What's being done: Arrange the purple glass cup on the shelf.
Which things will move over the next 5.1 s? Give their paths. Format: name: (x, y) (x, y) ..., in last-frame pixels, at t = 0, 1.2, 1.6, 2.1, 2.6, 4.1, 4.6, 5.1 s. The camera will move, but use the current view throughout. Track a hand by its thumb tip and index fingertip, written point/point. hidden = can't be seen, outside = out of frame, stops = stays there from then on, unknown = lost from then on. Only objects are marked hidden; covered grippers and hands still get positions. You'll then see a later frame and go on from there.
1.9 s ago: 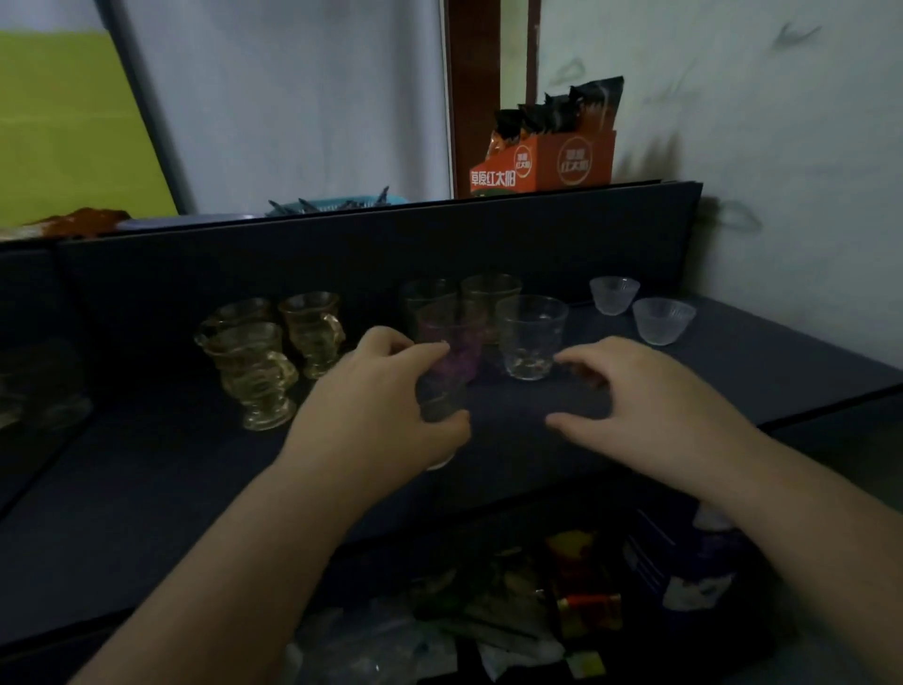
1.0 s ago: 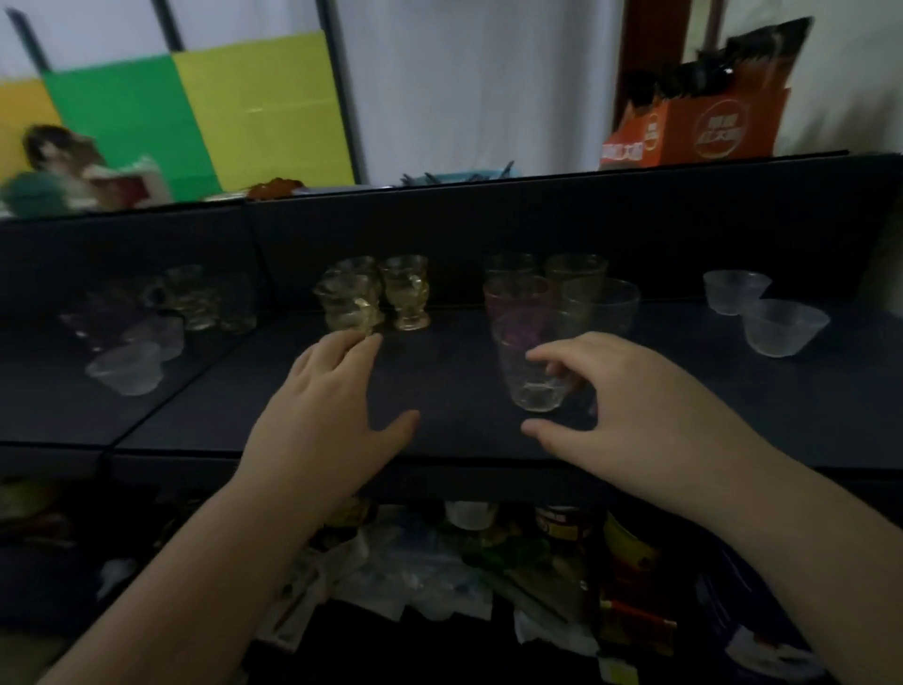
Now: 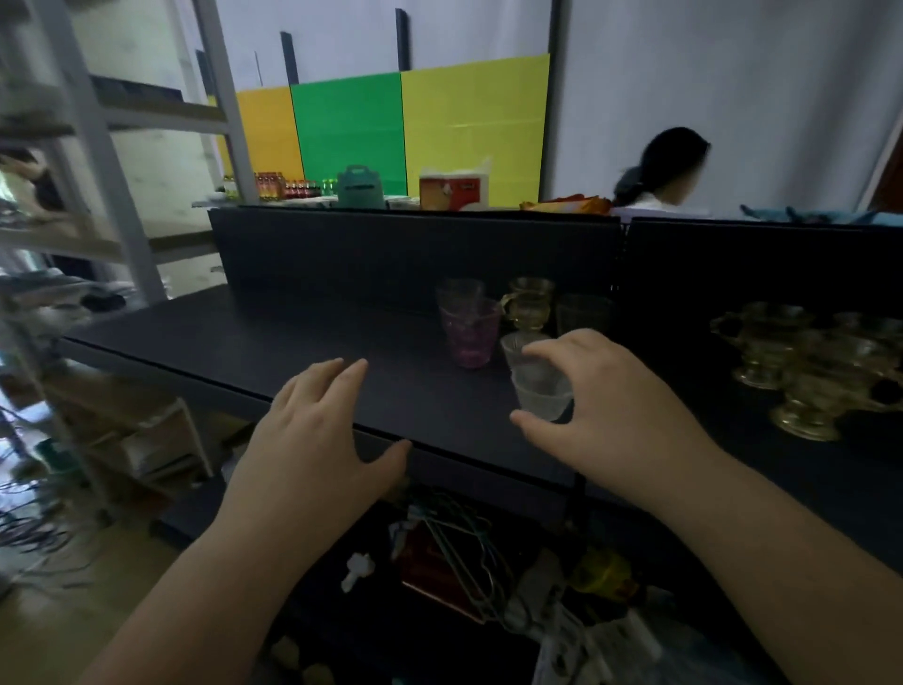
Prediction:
clear glass cup: (460, 301) (460, 301) (478, 304) (429, 317) (530, 370) outside outside outside
purple glass cup: (471, 333) (451, 334) (455, 315) (441, 322) (704, 461) outside outside outside
left hand: (413, 440)/(365, 347) (417, 304)/(413, 256) (484, 309)/(482, 271) (440, 316)/(447, 276) (551, 392)/(581, 306) outside outside outside
right hand: (508, 413)/(517, 342) (414, 322)/(455, 300) (415, 306)/(456, 290) (397, 313)/(459, 282) (609, 435)/(729, 368) outside outside outside

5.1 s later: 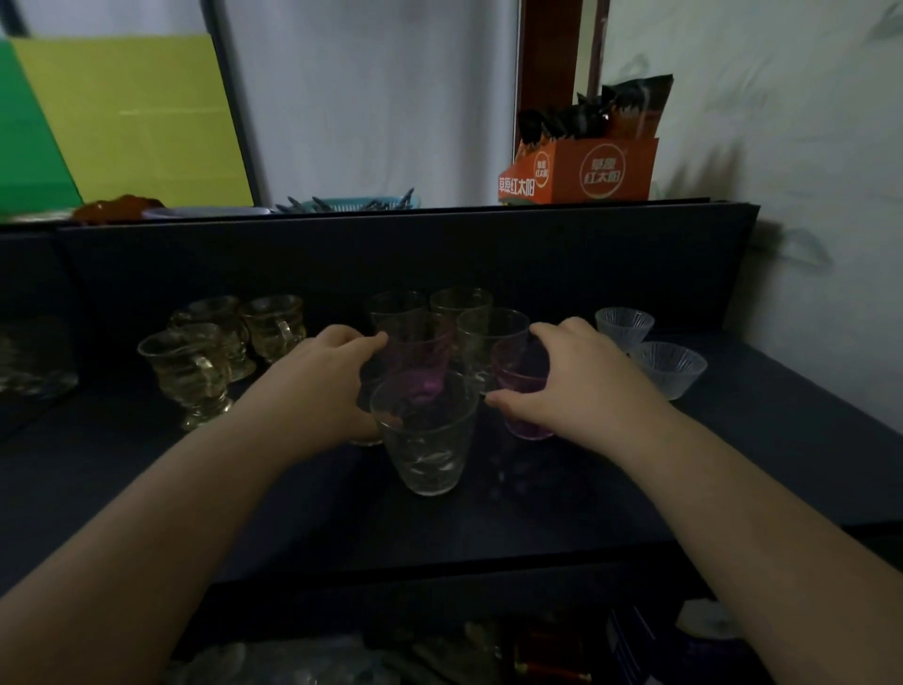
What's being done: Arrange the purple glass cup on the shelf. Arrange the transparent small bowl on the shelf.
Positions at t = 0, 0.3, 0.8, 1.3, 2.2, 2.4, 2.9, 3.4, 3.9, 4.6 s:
small ribbed clear bowl: outside outside outside outside outside outside outside outside outside (122, 558)
yellow glass mug with handle: outside outside outside outside outside outside outside outside outside (85, 413)
left hand: (404, 426)/(386, 323) (391, 437)/(368, 320) (235, 502)/(221, 383) outside outside outside outside outside outside (80, 426)/(72, 323)
right hand: (482, 398)/(521, 341) (499, 425)/(534, 328) (389, 482)/(398, 355) outside outside outside outside outside outside (78, 580)/(177, 472)

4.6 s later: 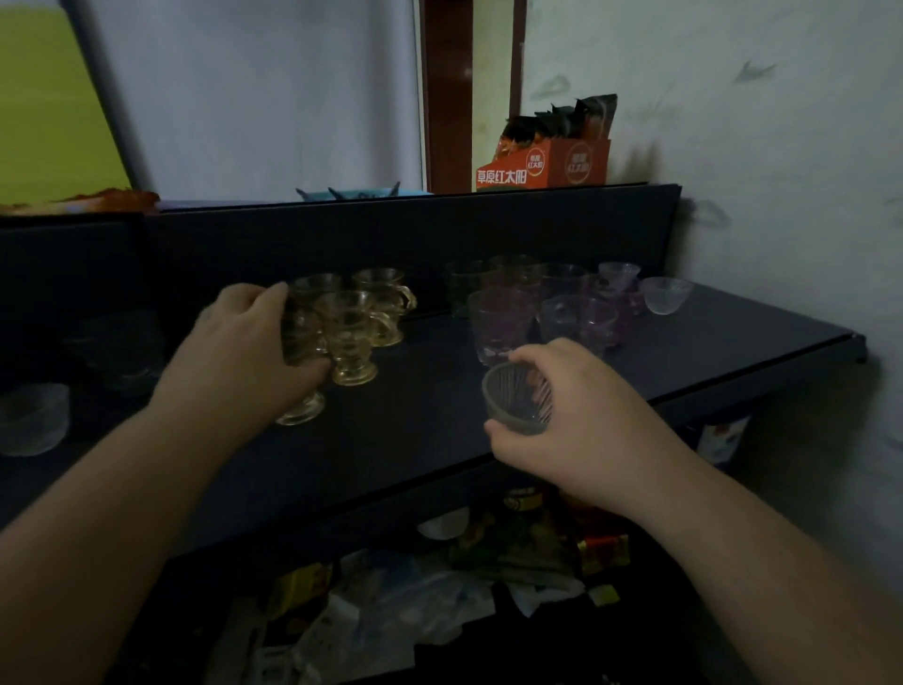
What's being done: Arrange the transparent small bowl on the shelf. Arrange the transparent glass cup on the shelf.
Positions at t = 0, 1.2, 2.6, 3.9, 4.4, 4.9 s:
clear glass cup: (124, 354) (124, 354) (124, 354) (124, 354) (124, 354) (102, 354)
small ribbed clear bowl: (518, 397) (764, 276) (675, 267) stops
small ribbed clear bowl: (31, 418) (31, 418) (31, 418) (31, 418) (59, 403) outside
left hand: (332, 364)/(285, 285) (753, 313)/(729, 254) (673, 320)/(627, 267) outside (63, 420)/(67, 373) outside
right hand: (478, 425)/(495, 356) (740, 296)/(756, 290) (707, 313)/(682, 264) outside (32, 421)/(55, 339) (39, 381)/(84, 309)

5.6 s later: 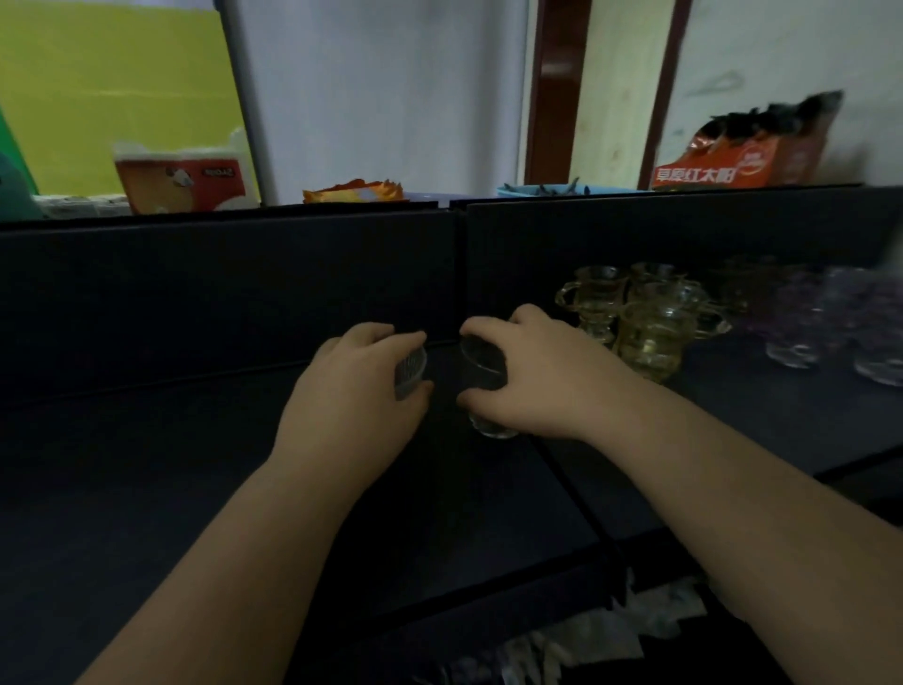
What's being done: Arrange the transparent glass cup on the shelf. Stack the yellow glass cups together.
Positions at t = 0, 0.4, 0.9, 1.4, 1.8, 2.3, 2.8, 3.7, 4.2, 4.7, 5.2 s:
clear glass cup: (488, 384) (754, 397) outside outside outside outside (806, 272) (815, 274) stops
small ribbed clear bowl: (409, 370) (618, 393) outside outside outside outside outside outside outside stops
left hand: (430, 383)/(421, 317) (653, 411)/(653, 332) outside outside outside outside outside outside outside outside outside/(863, 319)
right hand: (454, 392)/(455, 323) (722, 403)/(725, 306) outside outside outside outside/(878, 207) (813, 280)/(783, 240) outside outside outside outside

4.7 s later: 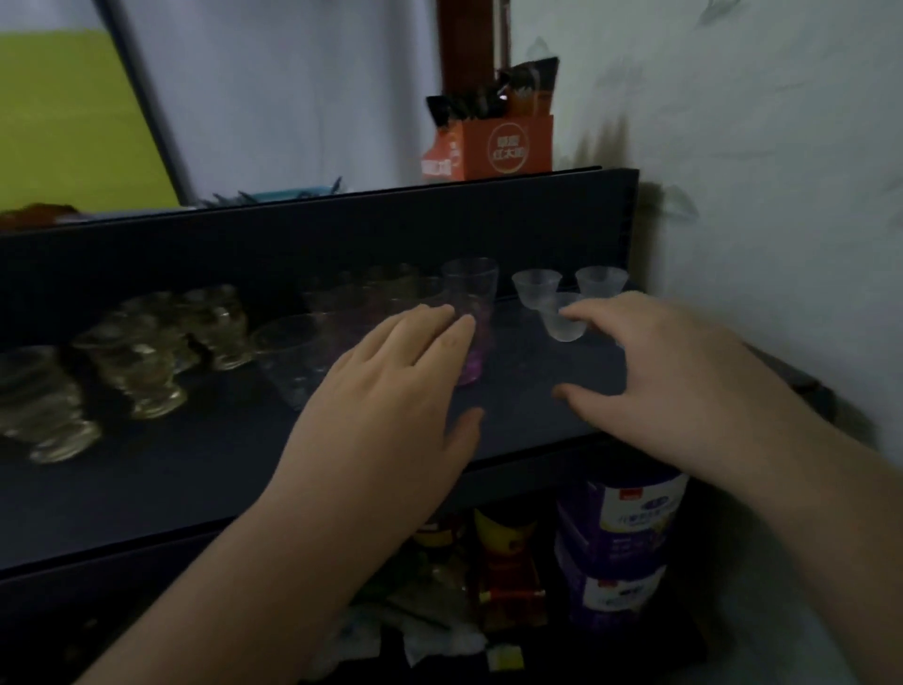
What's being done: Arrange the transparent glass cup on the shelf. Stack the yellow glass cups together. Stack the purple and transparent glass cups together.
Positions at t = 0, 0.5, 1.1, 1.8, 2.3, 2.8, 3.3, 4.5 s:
yellow glass mug with handle: (38, 403) (38, 403) (38, 403) (38, 403) (38, 403) (48, 386) (89, 356) (113, 352)
yellow glass mug with handle: (135, 366) (135, 366) (135, 366) (135, 366) (135, 366) (133, 368) (167, 351) (176, 340)
yellow glass mug with handle: (158, 322) (158, 322) (158, 322) (143, 321) (136, 308) stops
yellow glass mug with handle: (217, 326) (217, 326) (217, 326) (198, 306) stops
left hand: (479, 416)/(466, 311) outside (57, 297)/(63, 260) (129, 323)/(128, 308) (87, 307)/(91, 288) (36, 392)/(34, 309) (86, 363)/(71, 336) (45, 388)/(9, 302)
right hand: (551, 393)/(550, 313) (102, 486)/(133, 373) (152, 293)/(188, 260) (180, 317)/(202, 281) (180, 292)/(197, 248) (79, 365)/(118, 319) (123, 358)/(169, 315) (123, 418)/(201, 355)

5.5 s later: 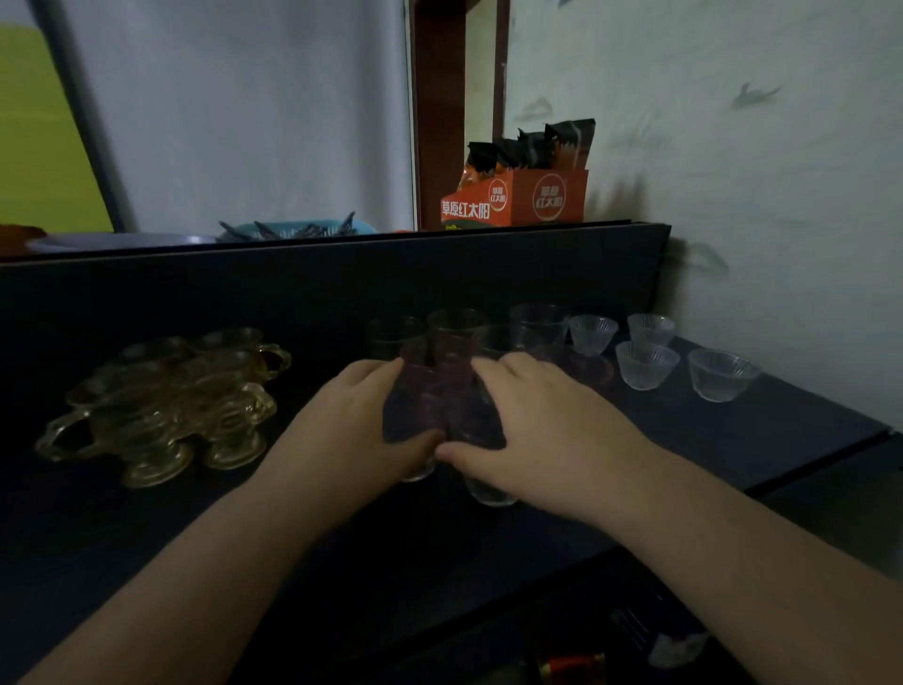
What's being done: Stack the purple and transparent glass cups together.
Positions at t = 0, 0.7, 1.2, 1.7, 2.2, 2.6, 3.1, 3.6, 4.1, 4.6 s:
clear glass cup: (483, 441) (590, 232) (544, 293) (539, 323) (568, 308) stops
clear glass cup: (413, 421) (476, 280) (515, 323) (520, 345) (512, 343) stops
purple glass cup: (586, 371) (586, 371) (586, 371) (586, 371) (586, 371) (566, 397) (529, 258) (451, 298) (447, 326) (468, 317)
purple glass cup: hidden (448, 391) (448, 391) (448, 391) (448, 391) (452, 370) (407, 280) (403, 300) (400, 329) (389, 335)
clear glass cup: (501, 345) (501, 345) (501, 345) (501, 345) (501, 345) (501, 345) (501, 345) (501, 345) (501, 345) (512, 377)
left hand: (453, 431)/(408, 350) (507, 284)/(481, 225) (546, 329)/(500, 270) (555, 336)/(515, 314) (494, 344)/(438, 304) (476, 373)/(423, 320) (435, 268)/(384, 231) (429, 302)/(376, 259) (427, 336)/(366, 285) (430, 352)/(361, 330)
right hand: (433, 447)/(463, 371) (555, 200)/(567, 211) (514, 283)/(520, 257) (515, 318)/(520, 288) (591, 358)/(555, 321) (564, 417)/(543, 333) (553, 252)/(517, 198) (434, 301)/(446, 280) (435, 326)/(447, 297) (476, 362)/(523, 292)

